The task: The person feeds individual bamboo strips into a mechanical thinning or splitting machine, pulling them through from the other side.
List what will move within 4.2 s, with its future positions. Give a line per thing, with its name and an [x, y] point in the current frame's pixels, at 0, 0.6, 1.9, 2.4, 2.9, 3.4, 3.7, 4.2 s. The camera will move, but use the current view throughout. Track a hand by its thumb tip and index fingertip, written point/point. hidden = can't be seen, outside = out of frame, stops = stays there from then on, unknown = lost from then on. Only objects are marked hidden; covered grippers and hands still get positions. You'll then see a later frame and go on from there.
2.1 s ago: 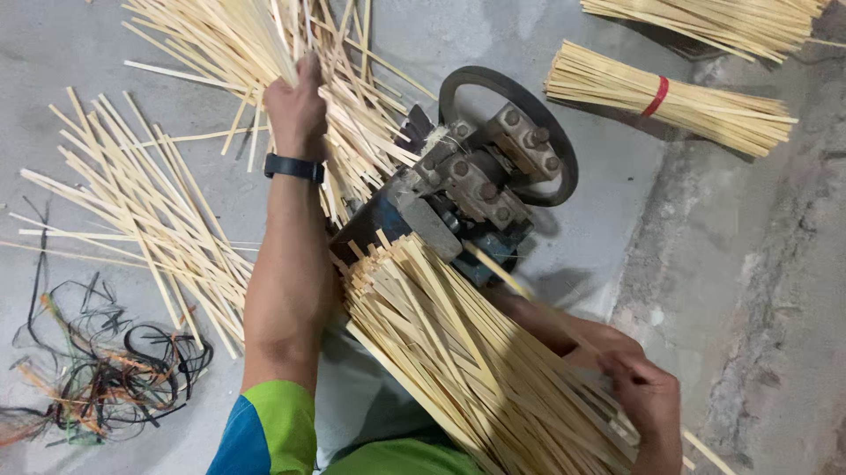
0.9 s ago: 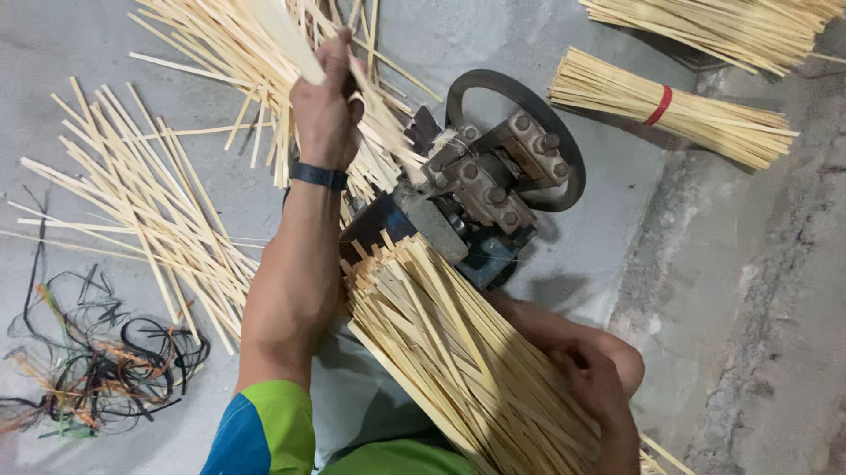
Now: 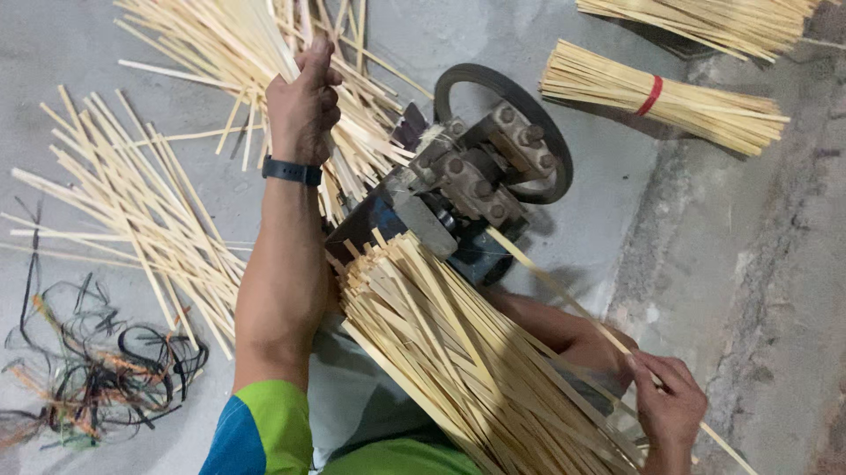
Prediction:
bunch of split bamboo strips: [268, 42] [344, 65] hidden hidden hidden hidden hidden hidden
bamboo strip: [619, 346] [463, 183] hidden hidden hidden hidden hidden hidden
left hand: [317, 42]/[327, 60] [395, 75]/[400, 74] [133, 194]/[124, 183] [344, 153]/[342, 108] [384, 109]/[394, 103] [269, 5]/outside [314, 86]/[294, 38] [309, 71]/[306, 63]
right hand: [632, 360]/[636, 355] [583, 312]/[588, 303] [526, 333]/[523, 330] [542, 331]/[540, 330] [545, 331]/[543, 332] [538, 332]/[534, 331] [530, 344]/[526, 339] [554, 363]/[557, 353]

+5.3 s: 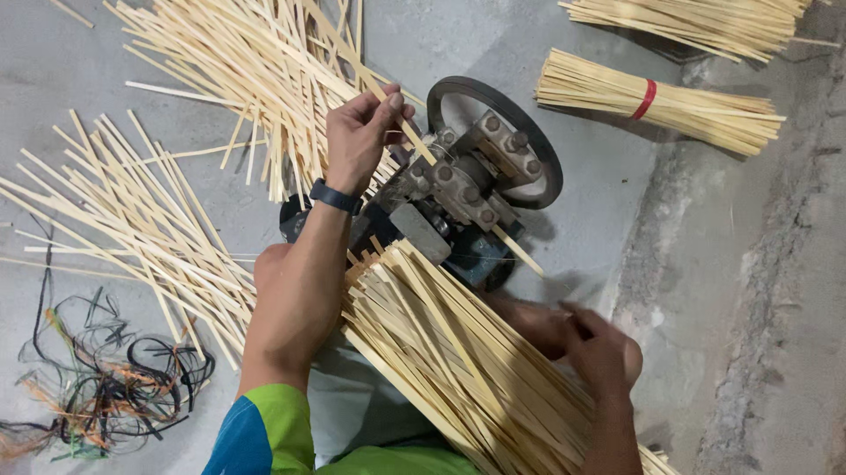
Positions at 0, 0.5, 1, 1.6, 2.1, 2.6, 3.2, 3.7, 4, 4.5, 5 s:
bamboo strip: [420, 148] [327, 97] [318, 91] hidden hidden hidden hidden hidden hidden hidden hidden
bamboo strip: hidden [568, 353] [611, 329] [401, 117] [327, 91] [313, 97] hidden hidden hidden hidden hidden
bamboo strip: hidden hidden hidden hidden hidden [611, 334] [440, 166] [345, 104] [322, 103] hidden hidden
bamboo strip: hidden hidden hidden hidden hidden hidden hidden [581, 356] [613, 338] [454, 175] [371, 88]
left hand: [394, 97]/[401, 90] [303, 62]/[327, 53] [296, 63]/[326, 66] [396, 93]/[404, 80] [302, 60]/[329, 52] [283, 58]/[315, 56] [396, 96]/[402, 90] [307, 61]/[325, 47] [292, 59]/[321, 54] [332, 67]/[351, 76] [353, 68]/[351, 46]
right hand: [555, 317]/[560, 304] [578, 356]/[577, 341] [593, 316]/[595, 313] [550, 345]/[551, 330] [553, 357]/[553, 347] [619, 342]/[624, 333] [578, 317]/[583, 310] [581, 359]/[582, 351] [613, 343]/[619, 334] [572, 306]/[580, 295] [539, 351]/[538, 339]

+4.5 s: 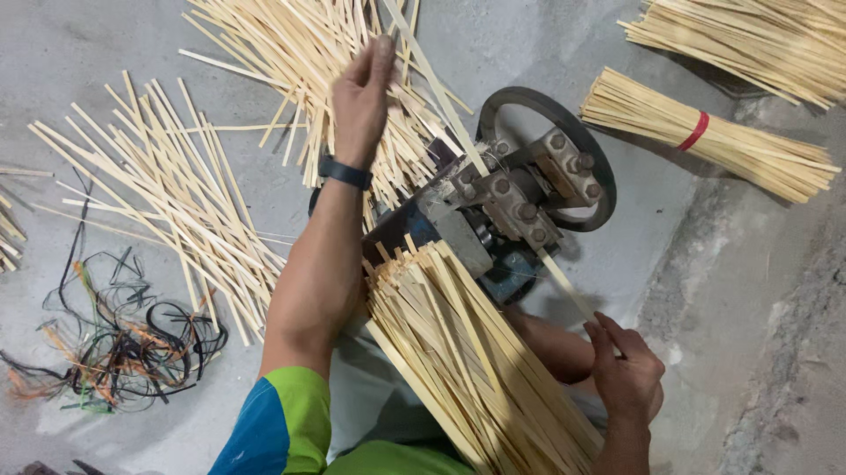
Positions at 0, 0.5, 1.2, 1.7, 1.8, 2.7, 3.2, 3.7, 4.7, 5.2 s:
bunch of split bamboo strips: hidden hidden hidden hidden hidden hidden hidden hidden [367, 71] [329, 78]
bamboo strip: [486, 178] [420, 81] [586, 296] [580, 333] [637, 347] [459, 148] [379, 88] hidden hidden hidden
bamboo strip: hidden hidden hidden hidden hidden hidden hidden [654, 389] [414, 86] [379, 105]
left hand: [383, 54]/[398, 66] [406, 58]/[405, 35] [491, 360]/[506, 344] [249, 270]/[266, 254] [75, 205]/[100, 206] [444, 99]/[443, 110] [367, 58]/[382, 62] [375, 57]/[392, 80] [413, 75]/[419, 55] [361, 56]/[387, 55]
right hand: [591, 326]/[601, 316] [550, 366]/[550, 353] [565, 324]/[594, 303] [600, 351]/[609, 338] [630, 350]/[640, 341] [588, 322]/[594, 316] [543, 372]/[545, 362] [633, 365]/[634, 365] [553, 376]/[554, 368] [556, 376]/[558, 369]

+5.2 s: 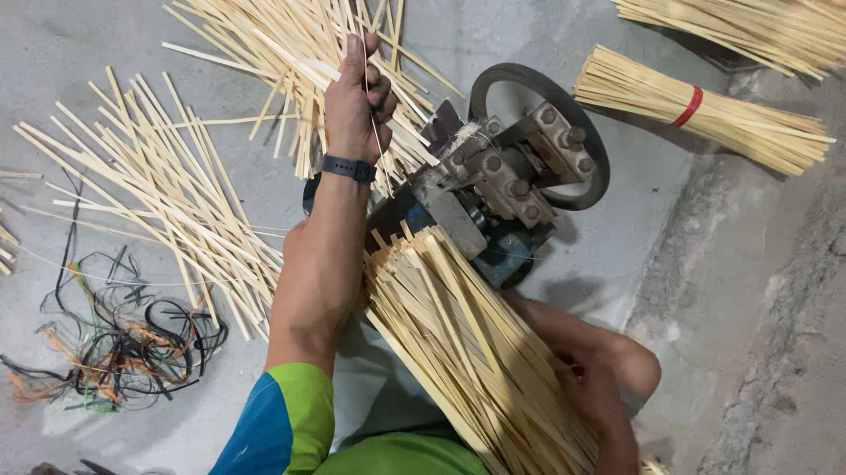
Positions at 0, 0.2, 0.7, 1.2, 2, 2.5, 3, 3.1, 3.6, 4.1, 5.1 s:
bunch of split bamboo strips: [315, 66] [310, 61] [338, 56] [358, 46] [312, 53] [344, 48] [369, 58] [367, 56] [325, 45] [357, 52] [304, 55]
bamboo strip: hidden [588, 360] [638, 347] [469, 154] [366, 85] hidden hidden hidden hidden hidden hidden
bamboo strip: hidden hidden hidden hidden [594, 363] [612, 326] [429, 92] [427, 87] hidden hidden hidden
bamboo strip: hidden hidden hidden hidden hidden hidden hidden hidden [585, 359] [588, 294] [358, 94]
bamboo strip: hidden hidden hidden hidden hidden hidden hidden hidden hidden [586, 355] [619, 352]
left hand: [347, 42]/[373, 41] [344, 42]/[367, 46] [388, 49]/[401, 80] [427, 76]/[431, 72] [346, 43]/[373, 43] [398, 59]/[399, 72] [435, 72]/[441, 80] [429, 68]/[436, 69] [344, 36]/[367, 37] [415, 65]/[415, 70] [334, 41]/[367, 38]
right hand: [556, 359]/[558, 352] [584, 364]/[587, 354] [601, 322]/[614, 312] [586, 316]/[594, 305] [595, 362]/[594, 356] [602, 310]/[602, 305] [561, 341]/[564, 331] [539, 360]/[541, 347] [584, 364]/[584, 357] [593, 308]/[601, 299] [616, 361]/[617, 353]

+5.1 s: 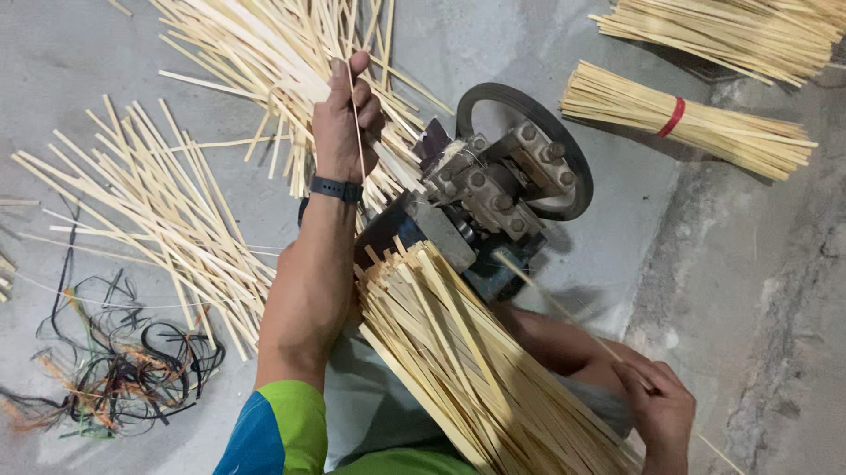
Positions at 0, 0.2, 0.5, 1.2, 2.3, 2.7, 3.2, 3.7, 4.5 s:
bunch of split bamboo strips: [304, 77] [307, 81] [317, 72] [357, 81] [306, 73] [357, 71] [370, 85] [289, 71] [362, 81]
bamboo strip: [619, 359] [622, 357] [636, 360] [422, 106] hidden hidden hidden hidden hidden
bamboo strip: hidden hidden hidden hidden [613, 362] [637, 354] [453, 151] [352, 108] hidden
bamboo strip: hidden hidden hidden hidden [579, 362] [579, 362] [579, 362] [616, 350] [456, 159]
left hand: [333, 63]/[364, 60] [335, 72]/[367, 71] [364, 72]/[366, 83] [413, 84]/[411, 75] [346, 66]/[358, 71] [402, 84]/[400, 95] [422, 100]/[425, 96] [335, 63]/[357, 58] [426, 103]/[415, 114]
right hand: [616, 368]/[617, 360] [627, 365]/[631, 356] [611, 338]/[621, 329] [560, 361]/[559, 350] [624, 369]/[620, 355] [608, 325]/[607, 318] [578, 317]/[580, 312] [616, 348]/[614, 341] [584, 311]/[586, 308]

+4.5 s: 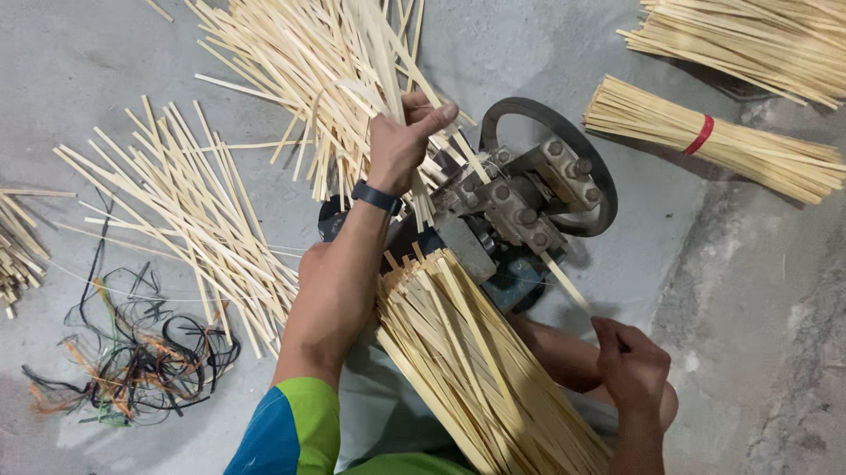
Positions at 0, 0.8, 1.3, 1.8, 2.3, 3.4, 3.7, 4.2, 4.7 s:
bunch of split bamboo strips: [387, 86] [326, 85] [344, 75] [372, 76] [386, 84] [307, 70] [318, 70] [380, 81] [385, 85]
bamboo strip: [476, 165] [389, 131] hidden hidden hidden hidden hidden hidden hidden
bamboo strip: hidden hidden hidden [657, 393] [482, 175] hidden hidden hidden hidden
bamboo strip: hidden hidden hidden hidden hidden [574, 376] [642, 376] [549, 263] [442, 113]
left hand: [449, 110]/[437, 119] [353, 62]/[380, 67] [364, 57]/[378, 99] [404, 68]/[411, 112] [442, 98]/[441, 101] [340, 69]/[361, 79] [345, 58]/[370, 71] [432, 94]/[429, 96] [429, 88]/[434, 102]
right hand: [600, 323]/[601, 321] [567, 383]/[561, 380] [565, 391]/[572, 389] [631, 365]/[634, 364] [598, 333]/[600, 327] [592, 390]/[589, 386] [648, 388]/[650, 384] [602, 330]/[610, 318] [551, 387]/[551, 372]

